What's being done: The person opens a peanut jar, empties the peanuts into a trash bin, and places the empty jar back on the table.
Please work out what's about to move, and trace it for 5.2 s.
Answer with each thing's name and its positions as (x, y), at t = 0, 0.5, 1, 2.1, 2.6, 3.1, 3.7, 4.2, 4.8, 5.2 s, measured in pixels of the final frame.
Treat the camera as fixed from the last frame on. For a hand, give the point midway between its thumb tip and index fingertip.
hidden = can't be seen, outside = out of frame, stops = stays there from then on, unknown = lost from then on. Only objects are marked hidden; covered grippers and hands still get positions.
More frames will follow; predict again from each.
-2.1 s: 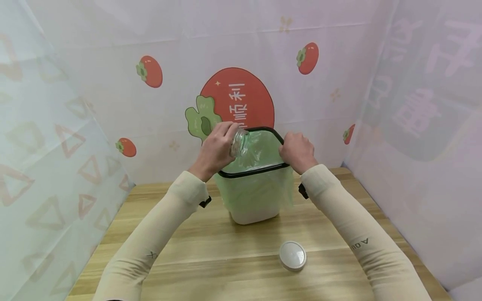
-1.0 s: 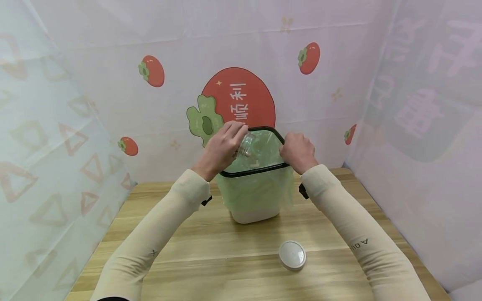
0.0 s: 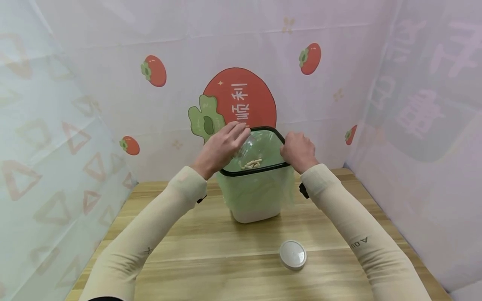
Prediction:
left hand: (241, 133) (241, 134) (242, 131) (246, 131) (249, 133) (248, 141) (245, 142) (240, 138) (229, 136) (228, 139)

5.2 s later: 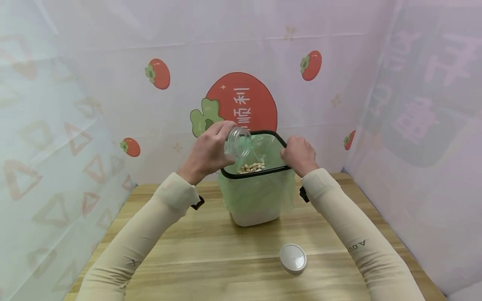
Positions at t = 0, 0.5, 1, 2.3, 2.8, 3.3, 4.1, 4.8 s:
clear plastic jar: (234, 143) (229, 146) (229, 148) (224, 161) (226, 170) (225, 177) (225, 191) (229, 207)
left hand: (232, 142) (229, 148) (230, 152) (231, 167) (233, 176) (232, 184) (230, 197) (236, 213)

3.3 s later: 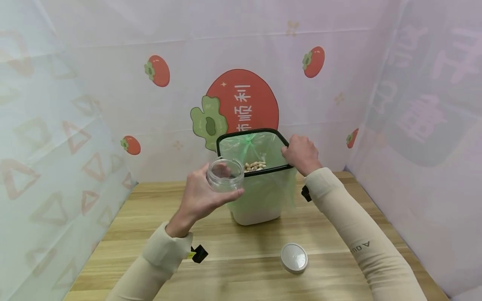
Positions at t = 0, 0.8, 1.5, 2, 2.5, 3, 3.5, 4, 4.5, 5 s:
clear plastic jar: (225, 177) (225, 191) (229, 207) (231, 216) (233, 223) (233, 228) (234, 231) (235, 233) (236, 234) (237, 238)
left hand: (231, 184) (230, 197) (236, 213) (238, 222) (238, 228) (238, 232) (238, 236) (239, 238) stops
right hand: (286, 151) (285, 151) (287, 150) (290, 154) (293, 157) (295, 160) (294, 162) (292, 168) (290, 172) (284, 191)

